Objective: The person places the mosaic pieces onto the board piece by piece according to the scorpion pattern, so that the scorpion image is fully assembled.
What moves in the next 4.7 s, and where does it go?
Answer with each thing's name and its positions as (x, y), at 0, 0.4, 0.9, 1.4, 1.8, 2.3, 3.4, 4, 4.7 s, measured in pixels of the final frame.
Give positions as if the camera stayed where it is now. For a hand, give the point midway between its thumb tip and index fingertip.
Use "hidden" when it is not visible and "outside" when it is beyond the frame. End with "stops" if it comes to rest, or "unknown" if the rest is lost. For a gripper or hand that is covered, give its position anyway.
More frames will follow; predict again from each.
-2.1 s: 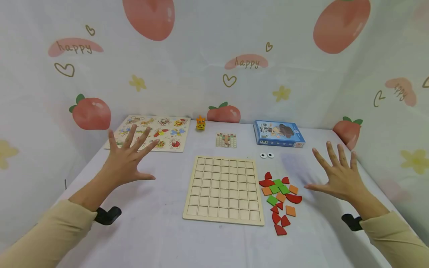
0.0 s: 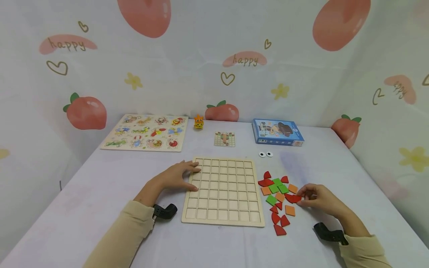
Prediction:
red quarter-circle mosaic piece: (297, 199) (297, 198) (300, 198) (285, 179) (266, 166) (247, 161) (240, 165) stops
right hand: (295, 202) (293, 200) (295, 201) (282, 181) (263, 169) (246, 159) (239, 163) (240, 163) (265, 172)

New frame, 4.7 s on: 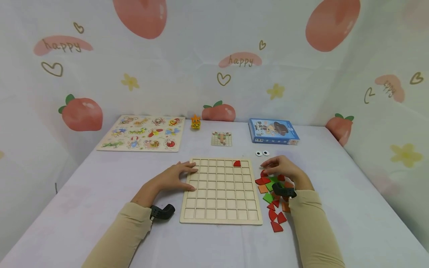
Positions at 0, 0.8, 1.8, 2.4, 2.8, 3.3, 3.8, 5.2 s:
red quarter-circle mosaic piece: (264, 174) (264, 172) (260, 162) (246, 168) stops
right hand: (261, 170) (263, 174) (255, 161) (244, 166) (244, 169) (244, 169) (245, 166) (274, 180)

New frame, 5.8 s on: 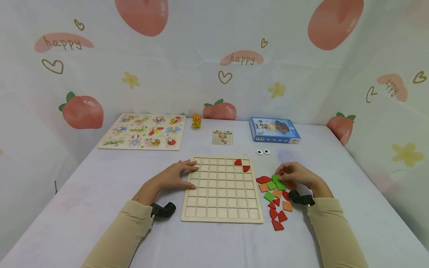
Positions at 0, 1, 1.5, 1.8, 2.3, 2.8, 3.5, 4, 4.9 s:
green square mosaic piece: (276, 178) (250, 168) (239, 168) stops
right hand: (276, 178) (250, 166) (239, 165) (238, 168) (238, 168) (241, 164) (262, 170) (277, 175) (276, 172)

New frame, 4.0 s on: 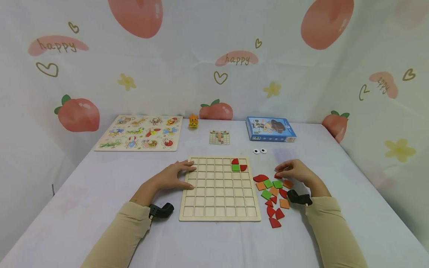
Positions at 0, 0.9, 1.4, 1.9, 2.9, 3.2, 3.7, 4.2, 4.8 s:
red quarter-circle mosaic piece: (278, 175) (276, 168) (267, 162) (251, 159) (229, 159) (227, 162) (226, 166) stops
right hand: (274, 173) (272, 171) (263, 165) (247, 162) (224, 160) (222, 162) (222, 166) stops

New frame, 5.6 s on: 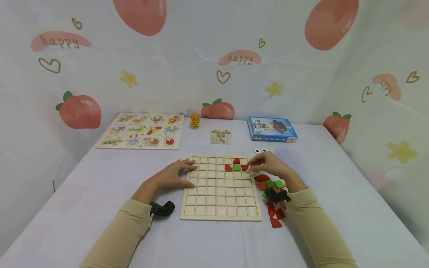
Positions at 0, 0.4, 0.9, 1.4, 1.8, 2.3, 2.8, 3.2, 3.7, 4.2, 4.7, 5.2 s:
orange square mosaic piece: (289, 184) (289, 184) (289, 184) (289, 184) (289, 184) (289, 183) (279, 169) (260, 164) (242, 157) (226, 155) (220, 163) (220, 167)
right hand: (248, 169) (266, 173) (284, 180) (288, 185) (288, 186) (288, 182) (279, 168) (260, 163) (241, 157) (225, 154) (218, 161) (218, 165)

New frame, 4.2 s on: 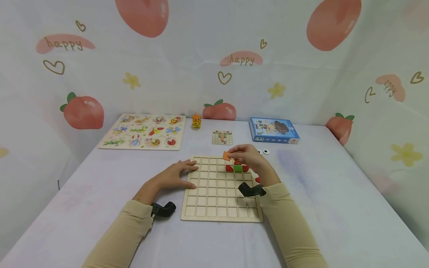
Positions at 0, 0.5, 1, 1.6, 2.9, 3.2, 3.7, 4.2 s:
orange square mosaic piece: (227, 156) (221, 163) (220, 168) stops
right hand: (226, 155) (219, 162) (219, 166) (219, 167) (234, 161) (243, 164) (260, 170) (262, 179)

